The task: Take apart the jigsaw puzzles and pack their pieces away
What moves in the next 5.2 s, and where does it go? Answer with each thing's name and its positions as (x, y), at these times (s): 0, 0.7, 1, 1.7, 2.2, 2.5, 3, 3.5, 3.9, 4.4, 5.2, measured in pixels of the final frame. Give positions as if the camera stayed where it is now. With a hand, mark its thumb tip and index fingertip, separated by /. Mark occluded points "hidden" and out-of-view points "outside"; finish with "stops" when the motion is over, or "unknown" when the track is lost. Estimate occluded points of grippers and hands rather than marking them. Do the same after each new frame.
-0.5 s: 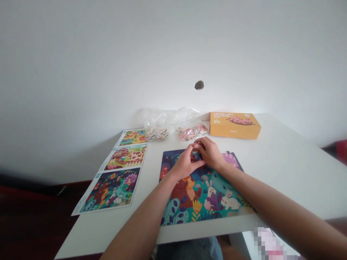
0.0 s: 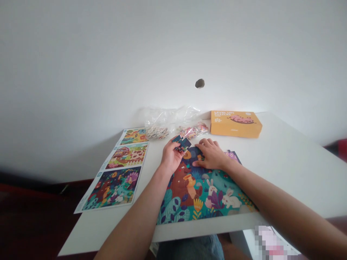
stack of colorful jigsaw pieces: (182, 143) (169, 140) (173, 141) (180, 144) (185, 153) (186, 153) (180, 146) (193, 151) (171, 140) (172, 141) (169, 141)
left hand: (181, 144)/(179, 139) (172, 137)/(165, 134) (178, 138)/(169, 133) (183, 142)/(178, 135) (187, 152)/(188, 145) (187, 152)/(189, 145) (184, 146)/(182, 140) (201, 160)/(198, 146) (177, 140)/(171, 138) (180, 141)/(174, 139) (174, 140)/(169, 139)
right hand: (193, 163)/(195, 145) (196, 155)/(197, 150) (195, 153)/(196, 148) (195, 150)/(196, 149) (198, 148)/(200, 147) (199, 147)/(204, 151) (199, 147)/(202, 149) (195, 153)/(198, 144) (189, 177)/(188, 144) (189, 177)/(186, 146) (187, 167)/(184, 150)

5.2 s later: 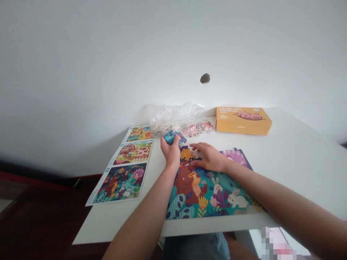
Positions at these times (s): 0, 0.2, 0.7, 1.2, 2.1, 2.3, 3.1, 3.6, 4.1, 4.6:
stack of colorful jigsaw pieces: (173, 138) (176, 138) (178, 139) (180, 139) (194, 144) (193, 142) (194, 143) (198, 145) (193, 144) (188, 144)
left hand: (178, 137)/(173, 136) (182, 137)/(177, 135) (184, 138)/(179, 137) (184, 139)/(180, 137) (201, 146)/(197, 138) (199, 144)/(195, 138) (195, 140)/(195, 139) (204, 148)/(203, 139) (201, 145)/(198, 136) (195, 145)/(192, 139)
right hand: (192, 164)/(189, 146) (192, 180)/(189, 153) (193, 168)/(187, 151) (196, 165)/(190, 152) (206, 141)/(207, 138) (206, 141)/(206, 137) (203, 142)/(203, 139) (204, 147)/(200, 130) (210, 140)/(202, 132) (206, 139)/(209, 147)

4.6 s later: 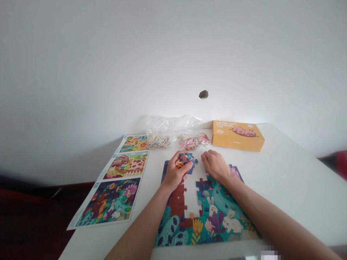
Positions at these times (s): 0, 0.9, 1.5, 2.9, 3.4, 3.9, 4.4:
stack of colorful jigsaw pieces: (185, 160) (165, 161) (165, 161) (177, 166) (183, 170) (183, 172) (188, 175)
left hand: (193, 162)/(189, 155) (172, 160)/(168, 157) (173, 160)/(167, 157) (182, 168)/(179, 157) (190, 173)/(189, 159) (189, 173)/(188, 158) (188, 176)/(190, 164)
right hand: (204, 155)/(205, 162) (192, 170)/(190, 166) (179, 181)/(179, 173) (204, 177)/(206, 157) outside/(192, 216) (189, 253)/(184, 233) (195, 179)/(193, 169)

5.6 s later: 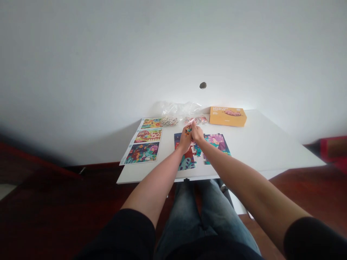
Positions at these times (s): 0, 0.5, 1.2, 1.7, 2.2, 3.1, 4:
stack of colorful jigsaw pieces: (189, 131) (190, 131) (180, 123) (187, 131) (188, 127) (191, 128) (192, 128)
forest animal jigsaw puzzle: (202, 150) (202, 150) (202, 150) (202, 150) (202, 145) (200, 143) (193, 137)
left hand: (193, 130)/(191, 126) (192, 126)/(188, 124) (179, 119)/(183, 114) (187, 128)/(187, 125) (191, 127)/(189, 127) (194, 129)/(192, 126) (194, 130)/(193, 126)
right hand: (193, 121)/(190, 130) (199, 117)/(195, 122) (198, 127)/(204, 125) (197, 136)/(203, 135) (201, 129)/(207, 134) (201, 130)/(200, 134) (200, 129)/(204, 135)

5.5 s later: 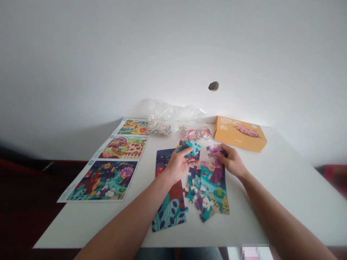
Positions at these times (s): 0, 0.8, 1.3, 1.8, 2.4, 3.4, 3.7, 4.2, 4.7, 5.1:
stack of colorful jigsaw pieces: (191, 151) (194, 154) (197, 156) (200, 158) (188, 147) (198, 158) (194, 153) (196, 155) (184, 145) (184, 146)
left hand: (194, 149)/(192, 149) (201, 155)/(198, 146) (202, 159)/(202, 150) (207, 162)/(205, 150) (189, 147)/(187, 145) (205, 162)/(204, 150) (200, 154)/(197, 148) (201, 156)/(198, 149) (181, 145)/(182, 142) (182, 145)/(183, 143)
right hand: (215, 154)/(217, 156) (215, 153)/(212, 152) (209, 155)/(207, 151) (213, 153)/(206, 143) (202, 187)/(204, 164) (209, 151)/(212, 150) (217, 147)/(216, 146) (209, 156)/(202, 149) (194, 184)/(193, 166) (197, 189)/(200, 172)

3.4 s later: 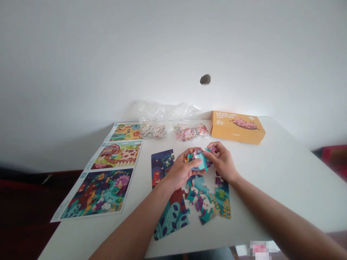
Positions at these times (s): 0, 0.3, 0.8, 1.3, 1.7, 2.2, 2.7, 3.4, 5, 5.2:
stack of colorful jigsaw pieces: (195, 159) (190, 154) (192, 157) (179, 147) (180, 147) (180, 148) (179, 148) (179, 148) (179, 149) (186, 154)
teal jigsaw section with white rabbit: (194, 187) (194, 187) (194, 187) (194, 187) (195, 186) (196, 185) (197, 179) (199, 179) (204, 157) (202, 157)
left hand: (203, 163)/(201, 150) (196, 155)/(193, 148) (198, 157)/(194, 150) (176, 147)/(176, 144) (177, 147)/(178, 145) (177, 148)/(178, 144) (177, 148)/(178, 145) (177, 148)/(178, 146) (183, 150)/(173, 139) (193, 157)/(188, 142)
right hand: (206, 151)/(209, 149) (214, 145)/(213, 144) (206, 156)/(199, 148) (194, 186)/(191, 166) (197, 191)/(199, 172) (199, 195)/(200, 173) (199, 187)/(196, 171) (202, 190)/(199, 171) (206, 165)/(203, 150) (205, 165)/(203, 150)

